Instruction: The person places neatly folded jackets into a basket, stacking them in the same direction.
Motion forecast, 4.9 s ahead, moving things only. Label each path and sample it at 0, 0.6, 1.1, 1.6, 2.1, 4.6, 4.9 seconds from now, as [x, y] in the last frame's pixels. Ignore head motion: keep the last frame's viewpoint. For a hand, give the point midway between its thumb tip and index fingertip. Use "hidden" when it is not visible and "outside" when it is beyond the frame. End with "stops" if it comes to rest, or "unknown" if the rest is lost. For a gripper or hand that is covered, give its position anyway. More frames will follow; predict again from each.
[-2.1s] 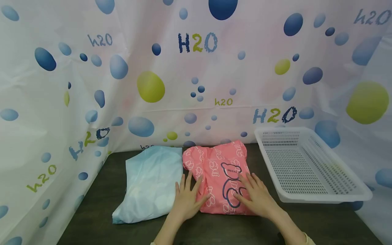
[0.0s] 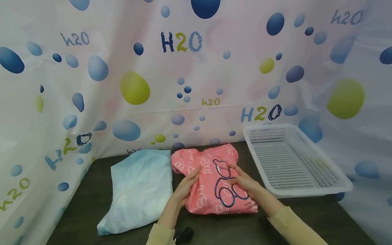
pink bear-print folded jacket: [213, 180] [215, 171] [238, 153] [281, 148] [296, 153] [286, 157] [288, 159]
left hand: [201, 171] [199, 161] [221, 143] [262, 135] [280, 142] unknown
right hand: [227, 172] [229, 161] [255, 144] [297, 136] [311, 140] [299, 165] [300, 153]

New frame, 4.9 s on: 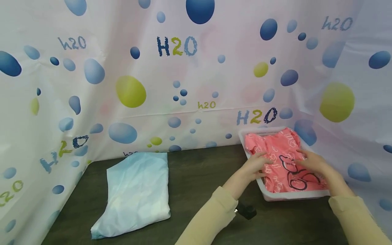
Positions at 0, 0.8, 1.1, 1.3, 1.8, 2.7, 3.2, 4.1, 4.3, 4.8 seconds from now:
light blue folded jacket: [136, 194] [136, 194] [136, 194] [136, 194] [137, 192] [139, 198] [140, 196] [148, 186] [154, 183] [173, 175]
left hand: [271, 158] [171, 177] [141, 187] [128, 186] [119, 185] [127, 192] [128, 190] [134, 181] [139, 178] [158, 171]
right hand: [295, 156] [222, 166] [190, 176] [177, 178] [156, 185] [154, 190] [156, 188] [165, 177] [171, 175] [192, 167]

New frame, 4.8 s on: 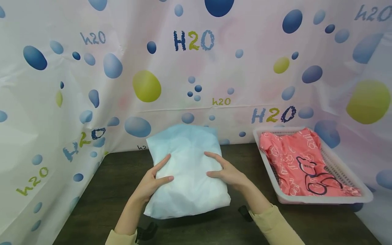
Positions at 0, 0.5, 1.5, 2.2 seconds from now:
light blue folded jacket: [187, 171] [214, 166] [299, 143] [309, 158]
left hand: [171, 166] [198, 160] [283, 143] [291, 156]
right hand: [205, 164] [232, 158] [317, 136] [323, 145]

